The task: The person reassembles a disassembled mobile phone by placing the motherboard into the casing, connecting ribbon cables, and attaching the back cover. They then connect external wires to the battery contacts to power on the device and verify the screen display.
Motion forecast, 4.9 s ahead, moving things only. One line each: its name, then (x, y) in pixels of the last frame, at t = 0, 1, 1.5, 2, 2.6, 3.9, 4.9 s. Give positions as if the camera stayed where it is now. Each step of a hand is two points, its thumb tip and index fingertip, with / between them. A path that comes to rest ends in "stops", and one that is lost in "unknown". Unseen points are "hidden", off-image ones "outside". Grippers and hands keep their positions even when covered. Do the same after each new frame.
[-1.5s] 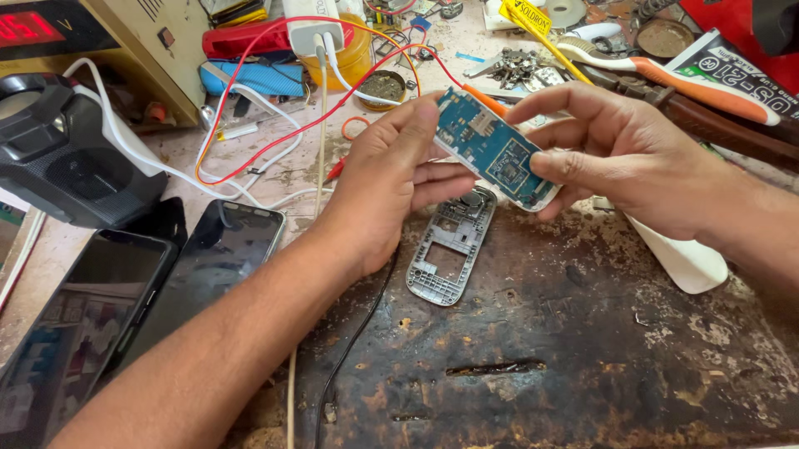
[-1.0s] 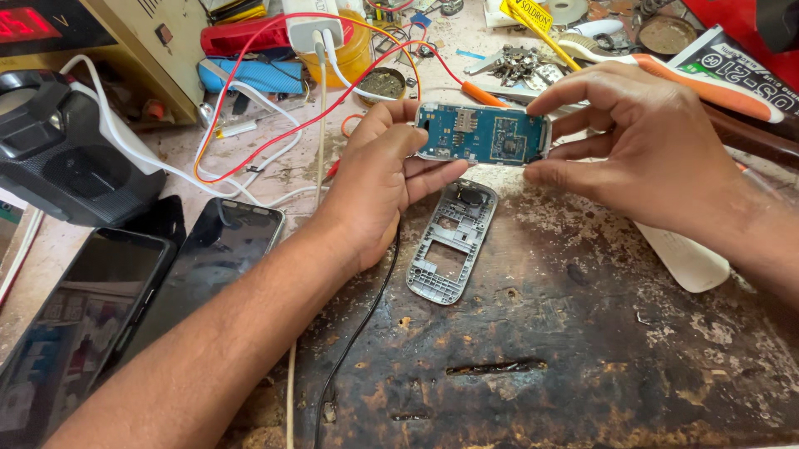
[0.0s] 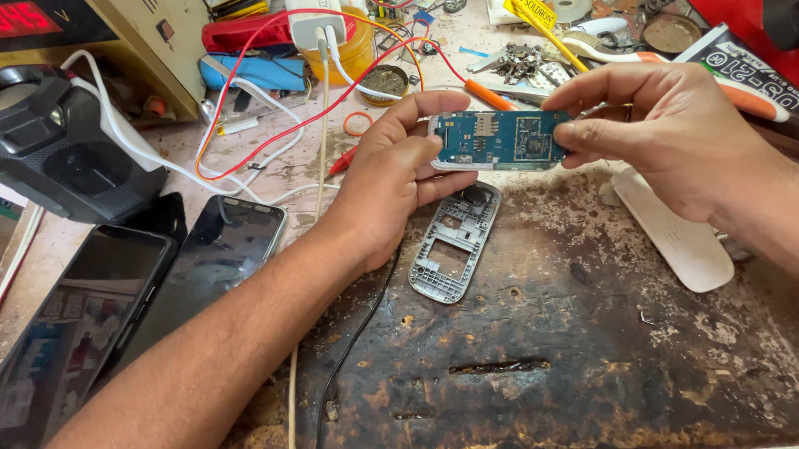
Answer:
left hand: (437, 145)/(463, 104) (453, 143)/(472, 106) (456, 144)/(475, 103) (443, 150)/(459, 103) (463, 149)/(461, 108) (465, 133)/(468, 127) (463, 133)/(469, 123)
right hand: (564, 132)/(549, 106) (559, 137)/(550, 117) (559, 141)/(565, 123) (563, 130)/(556, 117) stops

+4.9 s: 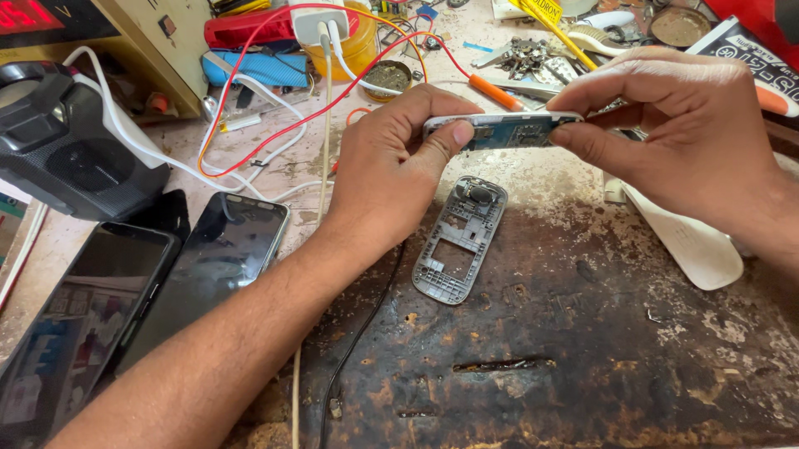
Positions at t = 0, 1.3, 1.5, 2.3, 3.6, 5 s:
blue motherboard in white phone front casing: (503, 130) (520, 150) (517, 154) (516, 171) (553, 204) (557, 237)
metal tweezers: (529, 89) (529, 89) (529, 89) (529, 89) (676, 38) (670, 142)
left hand: (466, 127)/(473, 117) (512, 156)/(525, 130) (512, 156)/(523, 134) (479, 138)/(489, 140) (519, 191)/(521, 181) (520, 187)/(540, 185)
right hand: (568, 134)/(564, 107) (557, 163)/(561, 134) (550, 175)/(560, 153) (656, 125)/(685, 112) (643, 69)/(629, 67) (573, 179)/(591, 141)

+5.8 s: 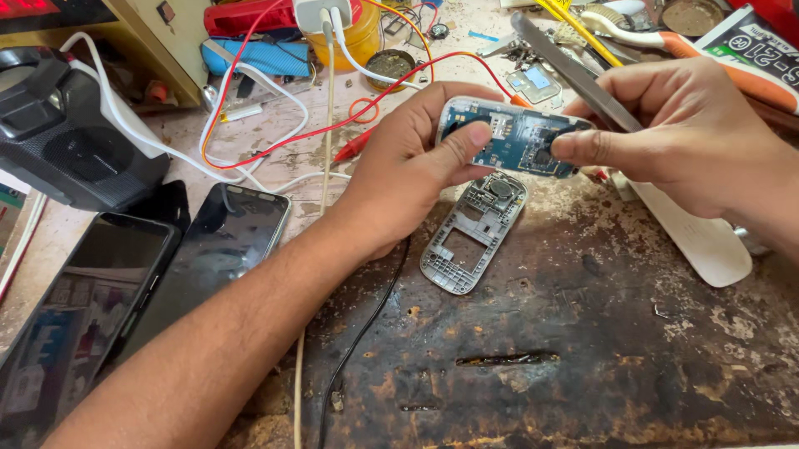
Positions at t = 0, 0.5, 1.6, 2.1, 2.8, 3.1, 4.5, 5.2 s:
blue motherboard in white phone front casing: (513, 138) (486, 131) (442, 191) (490, 190) (523, 205) (521, 202) (529, 204) (530, 205)
small metal shield plate with label: (623, 187) (623, 187) hidden (570, 148) (530, 175) (572, 119) (534, 176) (535, 179)
metal tweezers: (582, 82) (593, 77) (556, 93) stops
left hand: (486, 129)/(497, 102) (457, 122)/(448, 96) (473, 117)/(468, 122) (485, 181)/(488, 110) (507, 213)/(529, 110) (504, 209)/(532, 110) (512, 210)/(539, 115) (510, 201)/(539, 119)
right hand: (563, 154)/(560, 132) (625, 92)/(631, 78) (605, 145)/(601, 124) (603, 146)/(571, 119) (565, 171)/(555, 154) (602, 118)/(562, 108) (552, 165)/(537, 153) (553, 168)/(538, 158)

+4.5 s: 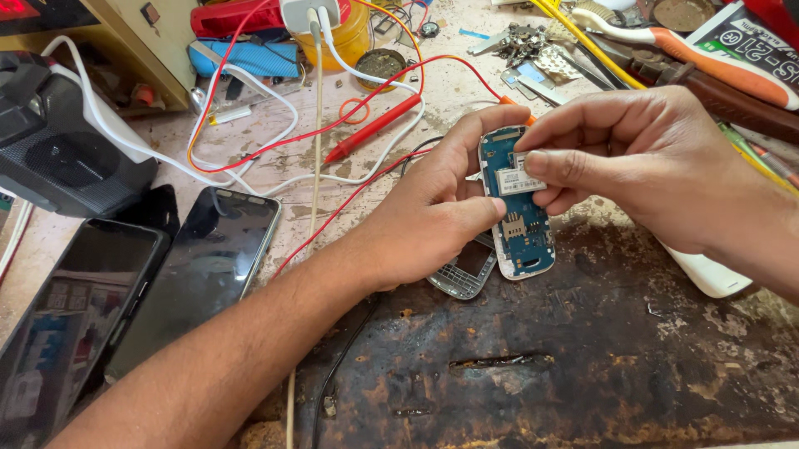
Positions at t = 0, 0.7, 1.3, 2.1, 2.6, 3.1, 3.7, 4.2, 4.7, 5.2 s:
left hand: (500, 209)/(526, 112) (498, 201)/(526, 116) (495, 200)/(526, 115) (498, 200)/(526, 116) (507, 187)/(525, 119) (508, 188)/(536, 115) (505, 184)/(531, 113) (508, 190)/(533, 120) (493, 203)/(533, 121) (494, 203)/(534, 122)
right hand: (540, 163)/(525, 151) (541, 166)/(526, 156) (542, 162)/(527, 153) (539, 161)/(525, 154) (531, 165)/(531, 139) (553, 137)/(544, 127) (545, 193)/(532, 148) (545, 199)/(540, 149) stops

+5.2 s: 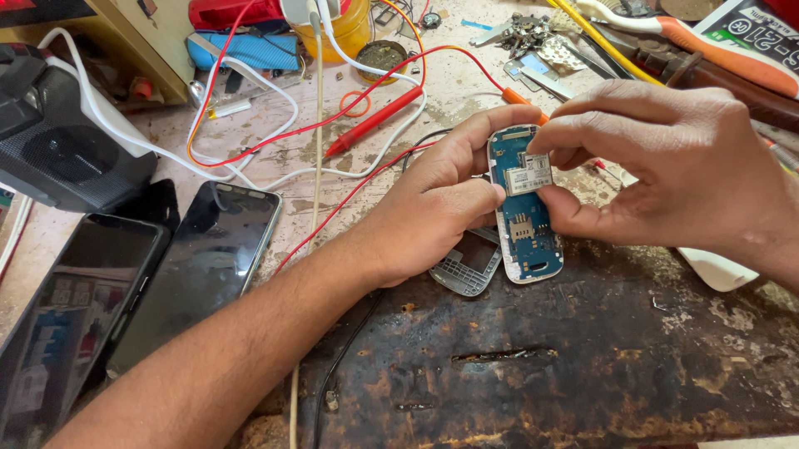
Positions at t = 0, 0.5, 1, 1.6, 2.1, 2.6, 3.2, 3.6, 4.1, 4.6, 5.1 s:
blue motherboard in white phone front casing: (526, 203) (526, 204) (526, 204) (525, 204) (525, 204) (524, 206) (525, 184) (529, 164) (547, 158) (550, 138) (548, 139)
small metal shield plate with label: (529, 175) (529, 176) (530, 176) (528, 176) (530, 175) (528, 177) (528, 153) (538, 148) (549, 145) (562, 141) (563, 141)
left hand: (496, 196)/(536, 113) (496, 199)/(539, 116) (505, 189)/(540, 114) (501, 192)/(536, 116) (514, 181)/(540, 116) (516, 185)/(539, 117) (506, 167)/(485, 43) (521, 163)/(525, 70) (544, 176)/(545, 147) (546, 157)/(544, 117) (541, 159)/(545, 104)
right hand: (546, 194)/(545, 142) (546, 196)/(546, 143) (548, 195)/(545, 142) (547, 193)/(544, 145) (547, 196)/(545, 145) (550, 198)/(533, 152) (555, 161)/(551, 163) (562, 165)/(573, 169) (568, 170)/(605, 162) (569, 168)/(594, 118) (548, 168)/(554, 138)

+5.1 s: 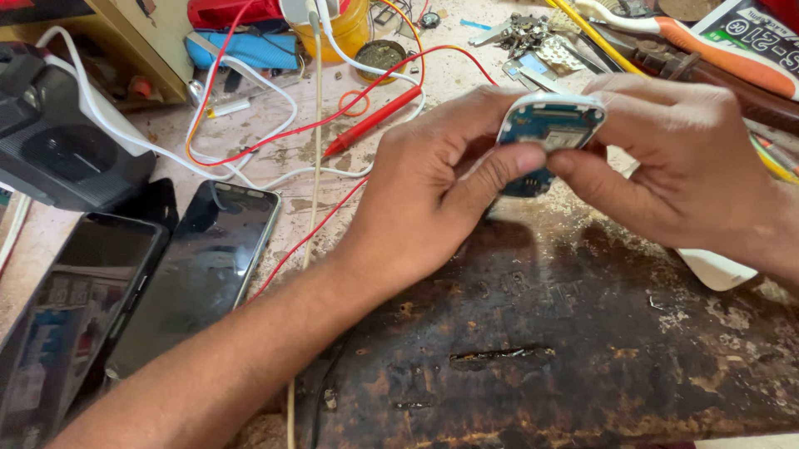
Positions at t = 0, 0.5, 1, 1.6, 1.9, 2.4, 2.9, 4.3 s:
blue motherboard in white phone front casing: (547, 137) (480, 113) (535, 94) (536, 85) (505, 84) (485, 109) (488, 110) (527, 153)
grey phone inner frame: (471, 258) (471, 258) (471, 258) (461, 141) (485, 127) (496, 147) hidden (518, 149)
small metal shield plate with label: (562, 140) (564, 120) (566, 105) (565, 97) hidden hidden hidden hidden
left hand: (539, 157)/(543, 103) (477, 129)/(431, 29) (476, 154)/(419, 124) (462, 113)/(462, 77) (449, 124)/(442, 62) (468, 123)/(448, 41) (448, 112)/(446, 53) (535, 166)/(532, 119)
right hand: (547, 166)/(553, 137) (534, 179)/(529, 66) (605, 75)/(550, 73) (627, 54)/(563, 59) (582, 101)/(542, 71) (534, 178)/(503, 119) (549, 141)/(525, 141) (563, 167)/(552, 126)

